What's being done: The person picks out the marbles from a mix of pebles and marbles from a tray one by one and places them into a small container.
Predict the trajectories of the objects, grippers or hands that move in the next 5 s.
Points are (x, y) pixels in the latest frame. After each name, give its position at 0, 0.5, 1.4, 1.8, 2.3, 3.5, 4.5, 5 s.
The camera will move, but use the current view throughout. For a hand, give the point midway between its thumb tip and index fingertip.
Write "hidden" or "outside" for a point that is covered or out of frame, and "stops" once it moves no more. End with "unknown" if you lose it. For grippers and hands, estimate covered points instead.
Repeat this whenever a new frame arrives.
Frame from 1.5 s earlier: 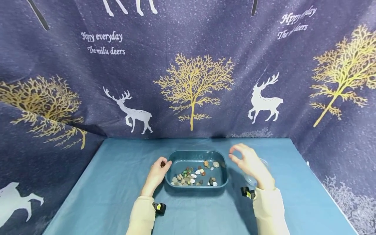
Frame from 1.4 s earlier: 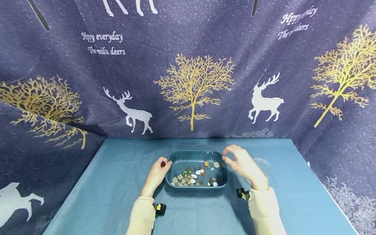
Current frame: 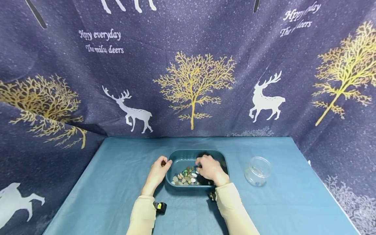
blue glass marble: (193, 168) (194, 169) (196, 167) (202, 162) (222, 155) (256, 161) hidden hidden
right hand: (195, 169) (194, 173) (195, 170) (200, 165) (220, 157) (257, 163) (255, 165) (260, 157)

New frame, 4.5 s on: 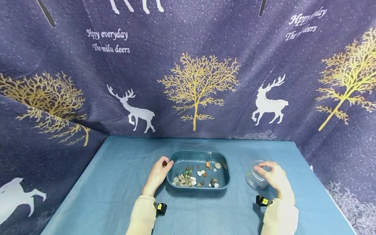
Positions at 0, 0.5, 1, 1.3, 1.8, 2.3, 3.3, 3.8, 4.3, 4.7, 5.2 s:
dark glass marble: hidden hidden (191, 171) (191, 171) (191, 171) (189, 171) (190, 168) (205, 162) (219, 159) (231, 158) (253, 159)
right hand: (257, 168) (263, 160) (232, 152) (209, 159) (192, 167) (188, 172) (189, 171) (203, 165) (217, 161) (230, 160) (252, 161)

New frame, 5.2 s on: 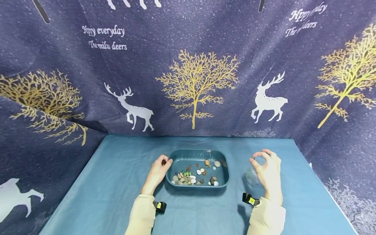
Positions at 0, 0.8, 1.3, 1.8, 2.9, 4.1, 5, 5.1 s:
dark glass marble: (252, 157) (259, 168) hidden hidden hidden hidden hidden hidden
green glass marble: hidden (189, 173) (189, 173) (189, 173) (189, 173) (190, 171) (200, 161) (203, 160)
right hand: (252, 160) (259, 170) (261, 166) (260, 153) (193, 164) (189, 173) (198, 164) (201, 163)

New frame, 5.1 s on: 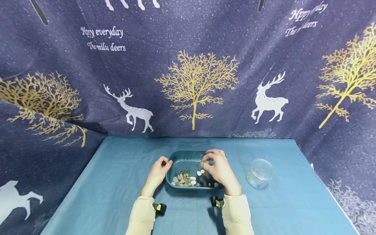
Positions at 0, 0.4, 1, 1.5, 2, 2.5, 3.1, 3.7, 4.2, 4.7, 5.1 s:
green glass marble: (203, 161) (210, 159) (225, 156) (243, 156) (260, 162) (258, 166) hidden hidden hidden hidden hidden
right hand: (201, 164) (209, 161) (225, 159) (243, 158) (260, 164) (258, 168) (264, 166) (246, 152) (201, 159) (188, 169) (188, 173)

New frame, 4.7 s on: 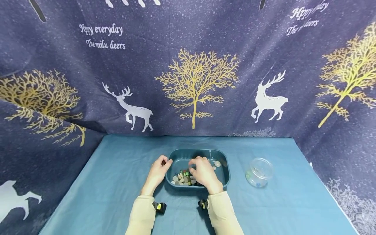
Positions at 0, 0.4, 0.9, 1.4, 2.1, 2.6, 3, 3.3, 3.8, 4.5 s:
clear greenish glass marble: (187, 174) (187, 174) (188, 169) (190, 162) (205, 157) (227, 153) (245, 154) (257, 157) (263, 164) hidden
right hand: (188, 169) (188, 172) (186, 171) (187, 165) (204, 159) (227, 155) (245, 157) (257, 160) (264, 165) (261, 167)

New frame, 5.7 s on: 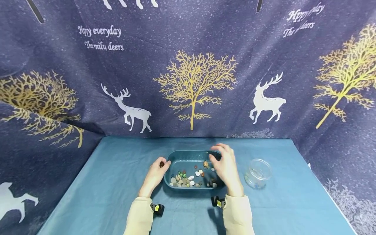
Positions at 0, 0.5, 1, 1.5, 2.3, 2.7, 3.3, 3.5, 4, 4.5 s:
green glass marble: (184, 176) (184, 176) hidden hidden (186, 175) (185, 168) (204, 156) (214, 154) (244, 155) (258, 160)
right hand: (210, 153) (186, 164) (183, 171) (181, 177) (183, 179) (182, 172) (203, 158) (213, 156) (243, 157) (257, 163)

